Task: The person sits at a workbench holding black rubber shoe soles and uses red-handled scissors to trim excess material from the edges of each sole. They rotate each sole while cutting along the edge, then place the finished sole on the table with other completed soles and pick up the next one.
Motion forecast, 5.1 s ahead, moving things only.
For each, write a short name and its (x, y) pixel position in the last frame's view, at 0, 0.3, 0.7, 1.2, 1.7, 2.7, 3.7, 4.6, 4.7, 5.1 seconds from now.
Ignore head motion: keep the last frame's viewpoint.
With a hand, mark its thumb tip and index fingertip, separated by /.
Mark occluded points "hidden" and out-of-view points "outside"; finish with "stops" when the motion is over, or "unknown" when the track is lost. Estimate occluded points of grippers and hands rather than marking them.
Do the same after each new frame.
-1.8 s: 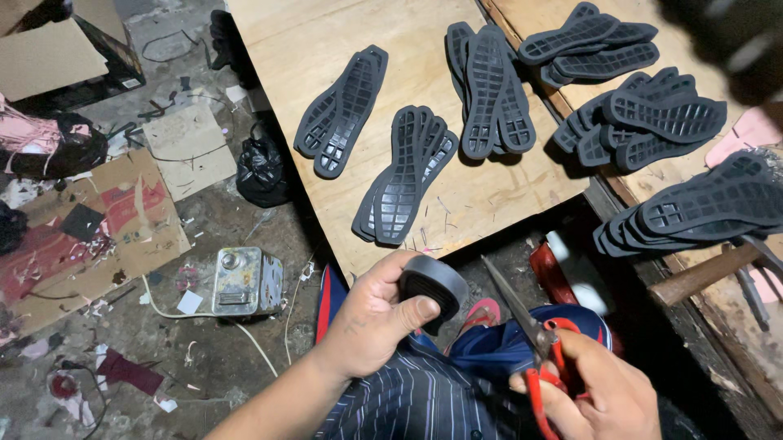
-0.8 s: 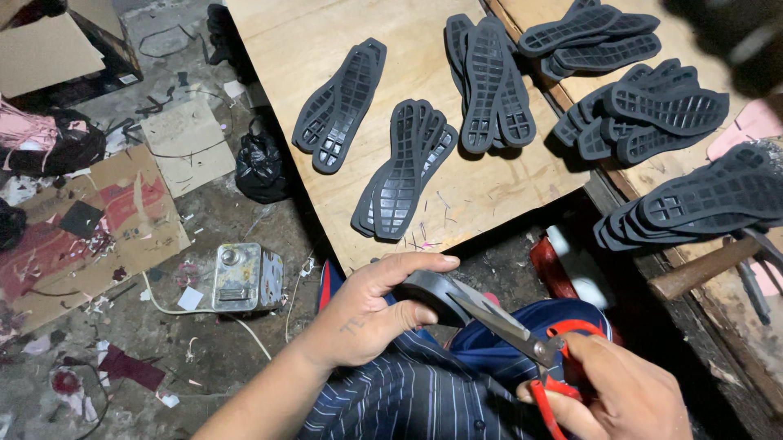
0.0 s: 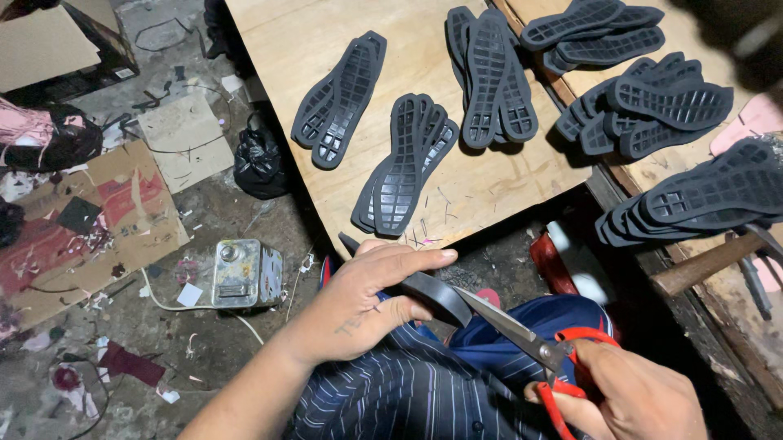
red-handled scissors: (547, 352) (548, 351) (545, 351) (548, 350) (550, 332) (512, 333) (505, 334) (499, 350) stops
black rubber shoe sole: (416, 285) (409, 284) (405, 286) (396, 281) (401, 288) (324, 233) (323, 259) (373, 226) (378, 236) (355, 229)
left hand: (428, 314)/(446, 257) (414, 313)/(446, 258) (419, 317)/(452, 263) (414, 317)/(450, 269) (421, 325)/(461, 310) (402, 256)/(380, 224) (411, 264)/(383, 233) (402, 273)/(407, 237) (397, 272)/(402, 237) (401, 271)/(407, 256)
right hand: (539, 400)/(564, 353) (547, 394)/(571, 350) (540, 399)/(567, 349) (555, 393)/(575, 348) (536, 364)/(529, 336) (492, 381)/(523, 325) (491, 377)/(524, 330) (492, 396)/(496, 345) (483, 399)/(502, 350) (483, 386)/(514, 340)

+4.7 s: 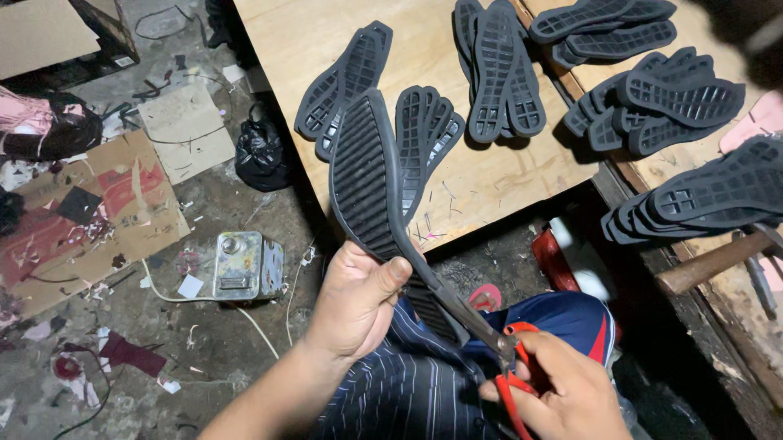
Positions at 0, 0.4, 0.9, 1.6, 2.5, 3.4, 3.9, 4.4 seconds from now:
red-handled scissors: (503, 346) (507, 344) (507, 343) (505, 338) (536, 368) (498, 330) stops
black rubber shoe sole: (385, 230) (361, 223) (364, 223) (376, 233) (426, 262) (426, 290) stops
left hand: (404, 267)/(409, 231) (408, 266)/(414, 251) (405, 265)/(413, 251) (419, 277)/(426, 263) (437, 294)/(449, 271) (423, 286)/(440, 260) (424, 287)/(442, 256) (431, 295)/(445, 258)
right hand: (486, 394)/(506, 347) (487, 382)/(518, 336) (487, 383)/(518, 339) (489, 380)/(516, 339) (495, 379)/(515, 326) (487, 363)/(514, 326) stops

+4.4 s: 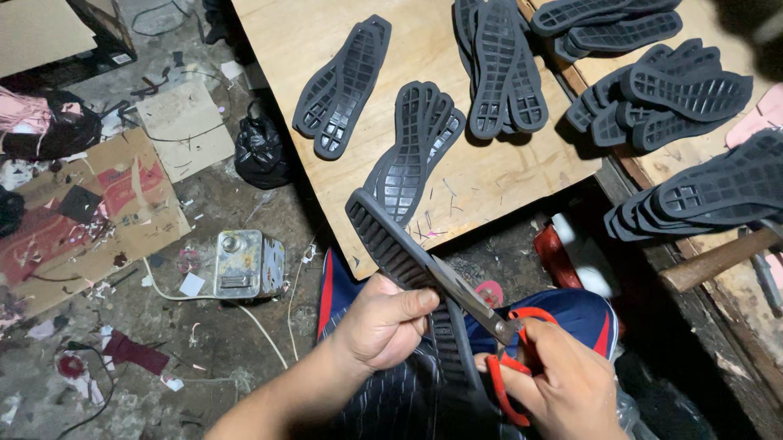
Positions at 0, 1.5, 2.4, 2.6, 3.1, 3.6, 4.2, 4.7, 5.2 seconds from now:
red-handled scissors: (504, 331) (558, 313) (508, 338) (508, 340) (511, 335) (511, 334) (516, 338) (534, 348) (545, 359)
black rubber shoe sole: (431, 291) (420, 266) (434, 298) (435, 303) (440, 311) (445, 313) (440, 309) (433, 308) (426, 316)
left hand: (432, 295)/(446, 257) (393, 261)/(412, 237) (421, 284)/(433, 262) (424, 287)/(435, 260) (436, 302)/(447, 279) (448, 313)/(463, 287) (441, 317)/(454, 291) (429, 309)/(441, 288) (423, 329)/(433, 321)
right hand: (485, 366)/(519, 328) (535, 343)/(550, 320) (484, 377)/(511, 336) (482, 375)/(511, 337) (489, 377)/(517, 340) (489, 374)/(515, 336) (492, 379)/(520, 339) (512, 389)/(533, 345) (546, 410)/(552, 356)

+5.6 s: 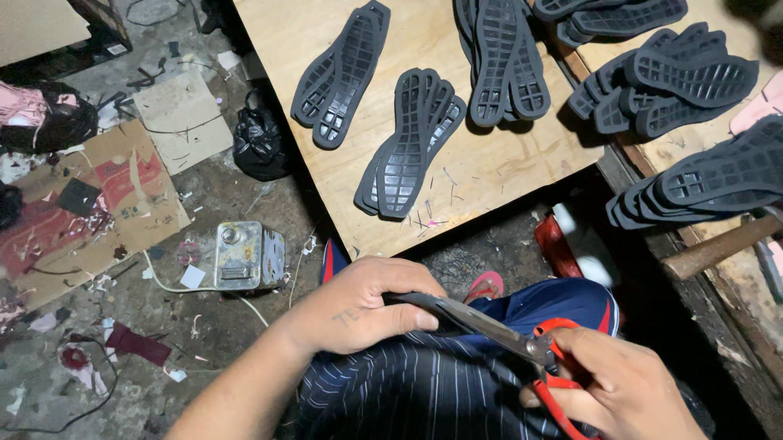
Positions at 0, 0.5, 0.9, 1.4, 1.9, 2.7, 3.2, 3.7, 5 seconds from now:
red-handled scissors: (537, 350) (541, 342) (613, 304) (540, 332) (517, 331) (533, 332) (530, 334) (530, 331) (505, 329)
black rubber shoe sole: (428, 309) (438, 317) (501, 307) (411, 246) (408, 245) (377, 236) stops
left hand: (427, 325)/(439, 308) (436, 335)/(439, 311) (473, 364)/(446, 357) (429, 290)/(469, 277) (423, 280)/(456, 271) (412, 281)/(427, 246) (410, 280)/(426, 235) (411, 283)/(425, 236) (407, 250)/(407, 233)
right hand: (534, 399)/(545, 348) (532, 391)/(539, 350) (546, 335)/(541, 307) (504, 359)/(523, 304) (488, 365)/(512, 326) (525, 386)/(542, 338) (517, 387)/(528, 339) (518, 383)/(532, 338) (488, 377)/(510, 331)

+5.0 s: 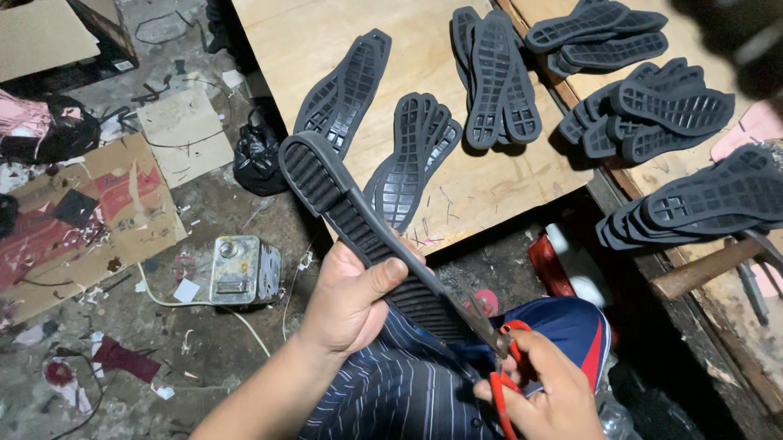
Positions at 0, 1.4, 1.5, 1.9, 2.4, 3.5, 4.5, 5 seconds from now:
red-handled scissors: (499, 346) (493, 347) (495, 347) (496, 344) (496, 336) (531, 317) (515, 328) (512, 314)
black rubber shoe sole: (379, 248) (411, 291) (412, 291) (417, 298) (424, 300) (464, 347) (424, 257) (413, 252)
left hand: (405, 265)/(404, 249) (404, 283)/(403, 253) (405, 283)/(404, 252) (411, 284)/(414, 258) (420, 287)/(424, 255) (455, 326)/(456, 314) (427, 286)/(450, 263) (439, 297)/(455, 273)
right hand: (483, 394)/(504, 348) (475, 387)/(505, 344) (472, 386)/(506, 342) (475, 379)/(507, 341) (478, 373)/(515, 338) (522, 366)/(492, 334) (488, 360)/(516, 308) (491, 344)/(530, 323)

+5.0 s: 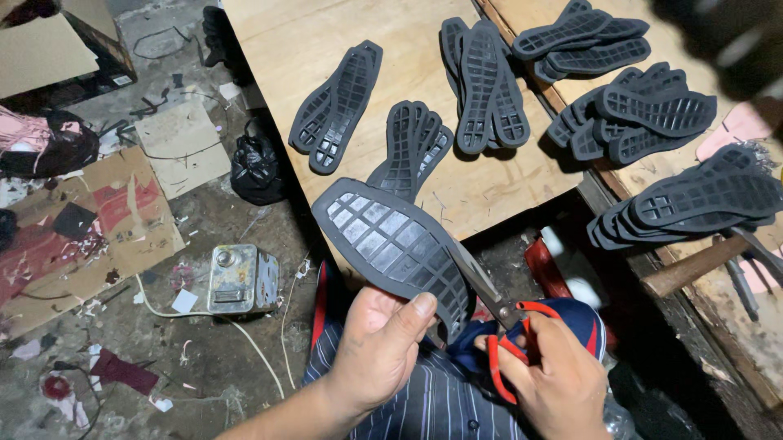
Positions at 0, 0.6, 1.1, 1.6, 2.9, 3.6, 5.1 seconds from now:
red-handled scissors: (505, 314) (505, 316) (507, 311) (511, 314) (515, 306) (529, 308) (547, 313)
black rubber shoe sole: (404, 254) (402, 259) (416, 270) (419, 276) (446, 295) (455, 304) (418, 316)
left hand: (430, 298)/(445, 274) (433, 305)/(450, 277) (440, 320)/(459, 296) (429, 313)/(448, 288) (441, 317)/(470, 302) (448, 333)/(481, 319) (411, 311)/(428, 265)
right hand: (485, 345)/(523, 323) (483, 345)/(519, 321) (487, 346)/(524, 319) (492, 347)/(533, 325) (497, 339)/(538, 310) (509, 339)/(545, 312) (528, 348)/(571, 315)

